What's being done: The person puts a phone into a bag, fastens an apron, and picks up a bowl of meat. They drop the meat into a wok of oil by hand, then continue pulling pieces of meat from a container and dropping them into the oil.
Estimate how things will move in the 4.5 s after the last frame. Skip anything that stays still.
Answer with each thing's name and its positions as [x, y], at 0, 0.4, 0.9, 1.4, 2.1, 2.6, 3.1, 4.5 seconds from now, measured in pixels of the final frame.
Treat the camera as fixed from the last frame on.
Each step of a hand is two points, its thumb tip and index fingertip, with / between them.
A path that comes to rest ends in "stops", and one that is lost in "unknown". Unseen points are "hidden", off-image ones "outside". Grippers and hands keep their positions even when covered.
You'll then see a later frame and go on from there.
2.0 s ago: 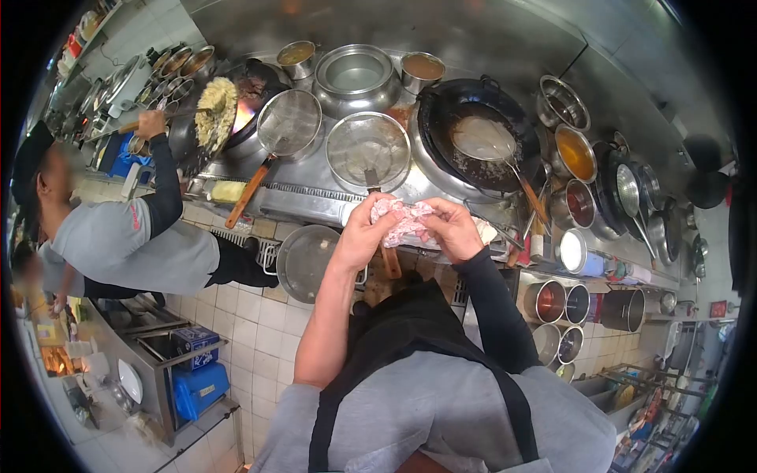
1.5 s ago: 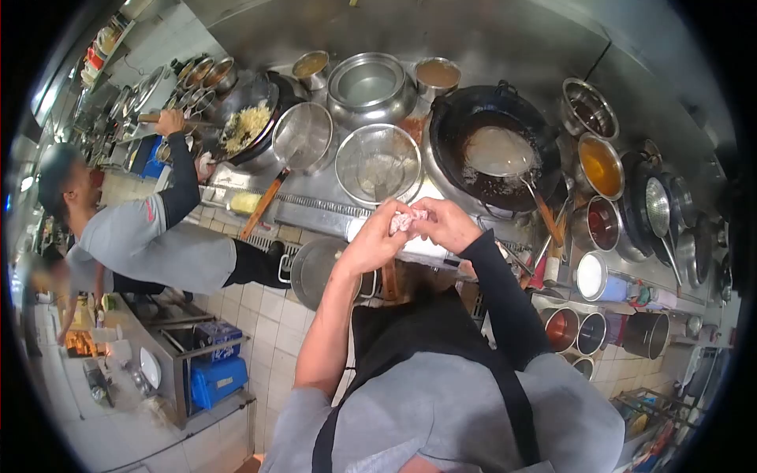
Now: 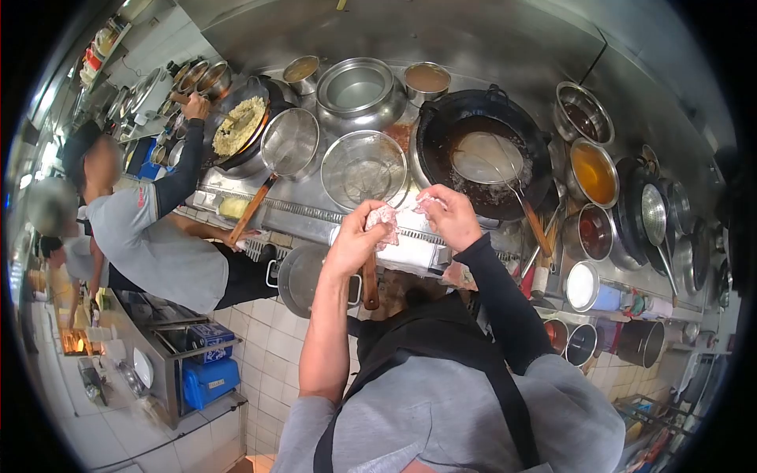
clump of floured raw meat: [382, 222] [371, 223] [362, 261] [359, 259] [386, 237] [377, 239] [382, 236] [371, 245]
small piece of floured meat: [423, 205] [435, 213] [493, 220] [483, 198] hidden hidden hidden hidden
left hand: [388, 228]/[391, 213] [382, 215]/[378, 211] [363, 250]/[362, 248] [361, 256]/[362, 246] [398, 241]/[392, 229] [383, 243]/[376, 234] [394, 232]/[381, 230] [379, 240]/[373, 240]
right hand: [427, 206]/[418, 204] [433, 214]/[426, 211] [489, 218]/[485, 213] [486, 207]/[482, 191] [400, 246]/[396, 235] [398, 240]/[390, 228] [409, 236]/[408, 229] [478, 200]/[479, 187]

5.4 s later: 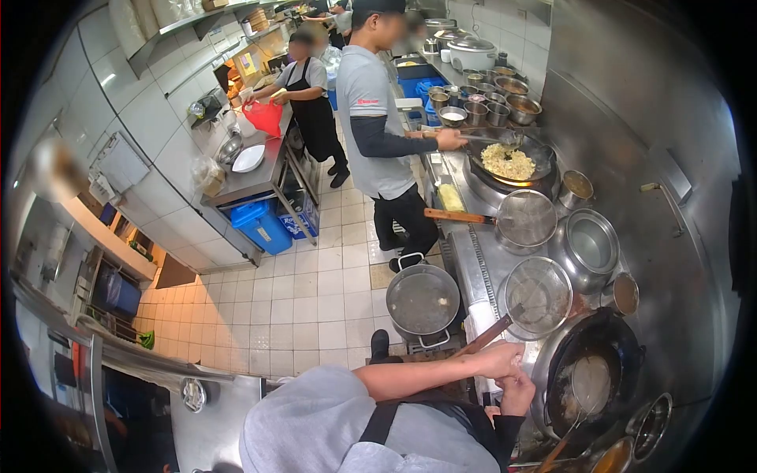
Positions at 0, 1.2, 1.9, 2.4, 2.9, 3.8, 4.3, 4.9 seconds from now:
clump of floured raw meat: [516, 368] [521, 367] [528, 369] [519, 366] [530, 362] [525, 368] [517, 348] [516, 353]
small piece of floured meat: hidden hidden hidden hidden hidden hidden [523, 394] [544, 381]
left hand: [518, 372]/[516, 360] [522, 377]/[525, 367] [526, 379]/[538, 364] [519, 371]/[529, 365] [536, 374]/[538, 364] [532, 365]/[527, 368] [526, 348]/[527, 347] [523, 349]/[526, 349]
right hand: [506, 375]/[505, 369] [529, 381]/[531, 379] [540, 379]/[543, 370] [544, 375]/[544, 366] [558, 373]/[556, 365] [531, 375]/[532, 369] [524, 391]/[522, 394] [556, 385]/[552, 377]

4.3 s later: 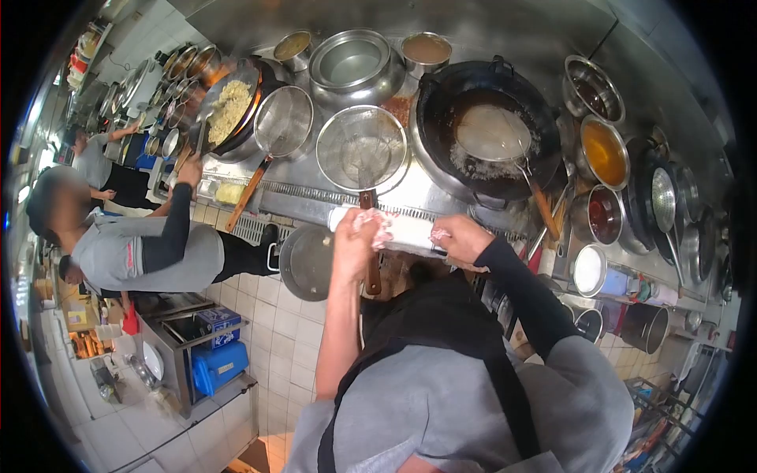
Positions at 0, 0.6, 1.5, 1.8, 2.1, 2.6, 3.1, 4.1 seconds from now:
clump of floured raw meat: [371, 229] [378, 233] [375, 235] [387, 235] [391, 237] [399, 241] [394, 241] [381, 244]
small piece of floured meat: [439, 236] [432, 213] [511, 187] [457, 164] hidden hidden hidden hidden
left hand: [378, 219]/[379, 217] [378, 223]/[382, 217] [377, 226]/[380, 221] [385, 236]/[387, 222] [394, 239]/[393, 226] [391, 241]/[393, 235] [393, 238]/[392, 229] [381, 236]/[383, 232]
right hand: [435, 236]/[439, 236] [446, 201]/[436, 200] [512, 192]/[512, 183] [475, 192]/[468, 181] [400, 246]/[392, 227] [419, 235]/[409, 231] [418, 234]/[403, 228] [453, 208]/[451, 198]

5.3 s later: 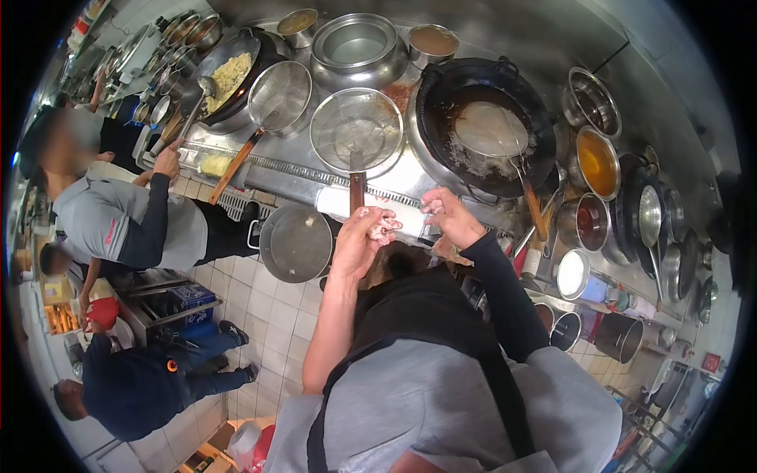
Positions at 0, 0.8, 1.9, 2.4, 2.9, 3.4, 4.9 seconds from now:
clump of floured raw meat: [380, 225] [382, 211] [383, 217] [356, 217] [321, 228] [352, 229] [374, 220]
left hand: [378, 212]/[383, 210] [381, 212]/[386, 197] [389, 220]/[384, 215] [354, 223]/[346, 219] [315, 219]/[312, 217] [354, 232]/[346, 219] [370, 211]/[373, 205]
right hand: [428, 208]/[425, 198] [438, 202]/[425, 193] [394, 219]/[387, 216] [383, 216]/[381, 219] [357, 212]/[356, 215] [378, 235]/[374, 236] [448, 195]/[434, 203]

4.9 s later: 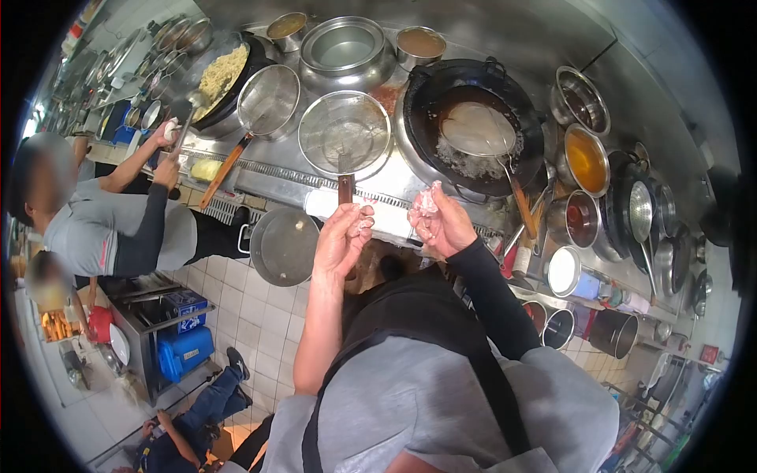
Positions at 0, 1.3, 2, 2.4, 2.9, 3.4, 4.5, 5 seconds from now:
clump of floured raw meat: [361, 221] [383, 223] [387, 219] [385, 215] [395, 226] [395, 222] [345, 213] [355, 208]
left hand: [357, 212]/[360, 206] [383, 221]/[374, 218] [380, 224]/[374, 212] [375, 215]/[369, 207] [392, 217]/[394, 213] [390, 215]/[392, 212] [345, 207]/[346, 200] [355, 209]/[358, 198]
right hand: [434, 194]/[420, 203] [388, 231]/[387, 217] [405, 213]/[398, 203] [418, 209]/[411, 202] [404, 222]/[396, 200] [405, 220]/[401, 211] [433, 200]/[423, 184] [423, 192]/[406, 196]

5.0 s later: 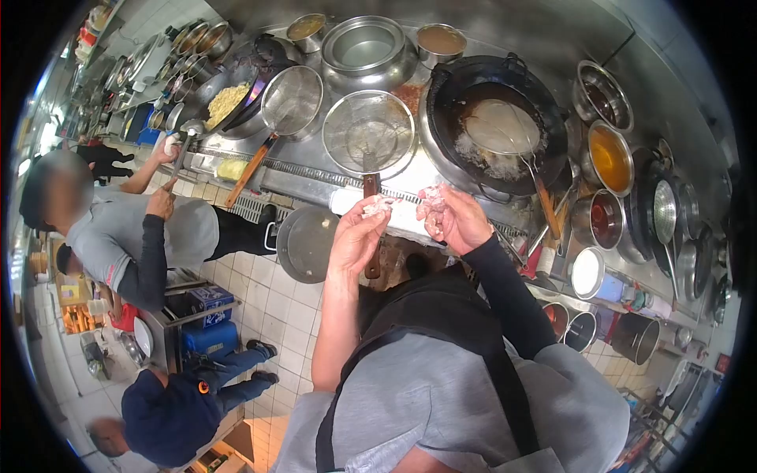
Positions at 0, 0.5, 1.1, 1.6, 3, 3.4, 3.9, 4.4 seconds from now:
clump of floured raw meat: [377, 208] [400, 216] [397, 218] [403, 219] [372, 215] [356, 220] [387, 233] [397, 229]
small piece of floured meat: hidden hidden hidden hidden [458, 207] [473, 195] [498, 194] [513, 172]
left hand: [377, 209]/[381, 198] [389, 209]/[394, 203] [398, 217]/[396, 204] [401, 220]/[399, 206] [374, 211]/[374, 209] [357, 219]/[356, 210] [391, 225]/[390, 221] [386, 222]/[396, 220]
right hand: [444, 192]/[427, 196] [417, 211]/[413, 200] [407, 211]/[403, 212] [417, 216]/[410, 216] [458, 195]/[455, 193] [482, 184]/[477, 185] [497, 194]/[499, 183] [511, 193]/[509, 175]

